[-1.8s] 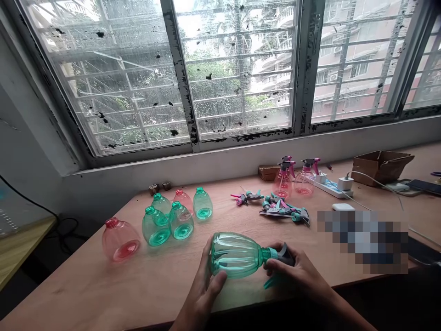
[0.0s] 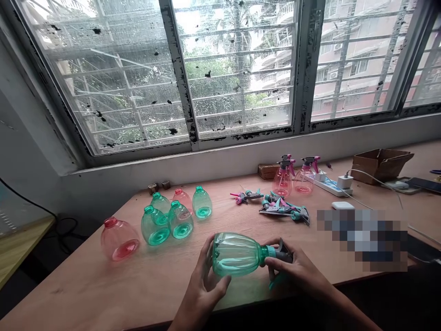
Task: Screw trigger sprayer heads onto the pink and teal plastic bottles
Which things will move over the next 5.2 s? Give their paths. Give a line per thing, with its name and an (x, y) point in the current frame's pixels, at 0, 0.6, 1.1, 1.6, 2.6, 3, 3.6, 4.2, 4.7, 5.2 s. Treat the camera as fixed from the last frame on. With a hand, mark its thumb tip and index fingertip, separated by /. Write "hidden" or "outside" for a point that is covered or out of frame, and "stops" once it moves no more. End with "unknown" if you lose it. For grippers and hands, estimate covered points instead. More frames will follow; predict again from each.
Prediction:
left hand: (227, 273)/(214, 237) (230, 269)/(212, 233) (232, 274)/(214, 234) (233, 276)/(214, 235) (235, 280)/(214, 234) (237, 283)/(216, 234) (234, 279)/(214, 235) (222, 265)/(216, 237) (226, 271)/(219, 237) (221, 267)/(216, 237)
right hand: (264, 260)/(262, 252) (263, 259)/(262, 253) (265, 255)/(265, 250) (265, 255)/(265, 251) (266, 257)/(262, 254) (265, 256)/(263, 253) (264, 259)/(266, 257) (264, 264)/(264, 259) (272, 247)/(264, 255) (270, 248)/(263, 254)

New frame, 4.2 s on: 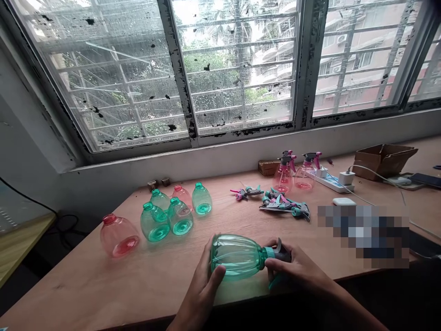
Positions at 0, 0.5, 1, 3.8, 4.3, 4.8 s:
teal plastic bottle: (236, 257) (239, 257) (238, 258) (306, 187) stops
teal and grey trigger sprayer: (282, 255) (282, 256) (280, 256) (314, 163) stops
teal plastic bottle: (181, 217) (181, 217) (181, 217) (181, 217) (180, 219) (190, 230)
left hand: (222, 262)/(215, 234) (226, 268)/(218, 234) (220, 264)/(216, 234) (192, 224)/(187, 206) (198, 217)/(191, 197) (197, 220)/(192, 203)
right hand: (264, 260)/(264, 255) (272, 243)/(263, 252) (270, 245)/(262, 250) unknown

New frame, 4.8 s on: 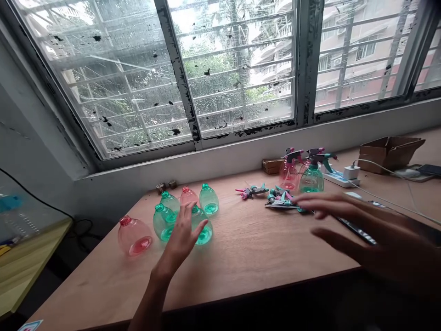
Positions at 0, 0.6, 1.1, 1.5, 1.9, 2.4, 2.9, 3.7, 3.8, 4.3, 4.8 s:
teal plastic bottle: (201, 227) (222, 238) (228, 240) (230, 242) (248, 252) (243, 248) (250, 251) stops
teal and grey trigger sprayer: (303, 207) (302, 223) (311, 217) (318, 218) (293, 247) (285, 244) (290, 245) stops
left hand: (207, 218)/(201, 202) (233, 249)/(211, 228) (229, 256)/(216, 223) (229, 257)/(218, 225) (245, 275)/(237, 233) (235, 256)/(223, 231) (246, 270)/(232, 233) (244, 268)/(228, 232) (246, 271)/(228, 229) (247, 276)/(224, 227) (248, 278)/(224, 228)

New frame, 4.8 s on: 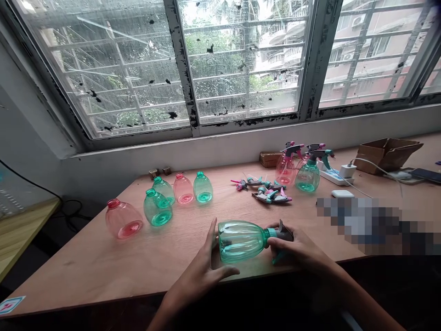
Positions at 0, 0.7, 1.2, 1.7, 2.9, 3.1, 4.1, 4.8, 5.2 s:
right hand: (267, 239)/(266, 235) (267, 239)/(268, 239) (268, 238)/(269, 239) (268, 236)/(269, 236) (268, 237)/(268, 237) (268, 237)/(268, 237) (268, 237)/(270, 239) (268, 238)/(270, 242) (268, 238)/(271, 243)

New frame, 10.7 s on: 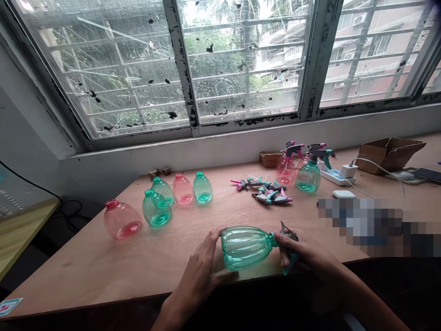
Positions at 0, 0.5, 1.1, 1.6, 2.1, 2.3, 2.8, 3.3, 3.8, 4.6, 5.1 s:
teal plastic bottle: (246, 248) (246, 249) (246, 247) (281, 200) (294, 174) (290, 175) (286, 173) (290, 176) (291, 180) (296, 181) (296, 181)
teal and grey trigger sprayer: (288, 242) (288, 244) (288, 240) (311, 172) (309, 150) (305, 152) (306, 156) (308, 158) (306, 159) (313, 161) (313, 161)
teal plastic bottle: (203, 188) (203, 188) (203, 188) (203, 188) (203, 188) (203, 188) (204, 191) (202, 221) (223, 230) (234, 231) (240, 236)
left hand: (235, 274)/(228, 229) (238, 272)/(222, 223) (240, 273)/(230, 229) (236, 266)/(230, 228) (227, 225)/(223, 195) (210, 181)/(203, 164) (209, 180)/(204, 173) (203, 217)/(197, 196) (228, 234)/(208, 208) (231, 243)/(221, 214) (237, 248)/(222, 218)
right hand: (273, 233)/(286, 260) (275, 231)/(277, 243) (274, 229)/(279, 241) (303, 174)/(301, 166) (305, 150)/(308, 148) (303, 153)/(303, 151) (306, 156)/(309, 146) (306, 157)/(309, 151) (302, 163)/(301, 154) (258, 203)/(255, 194) unknown

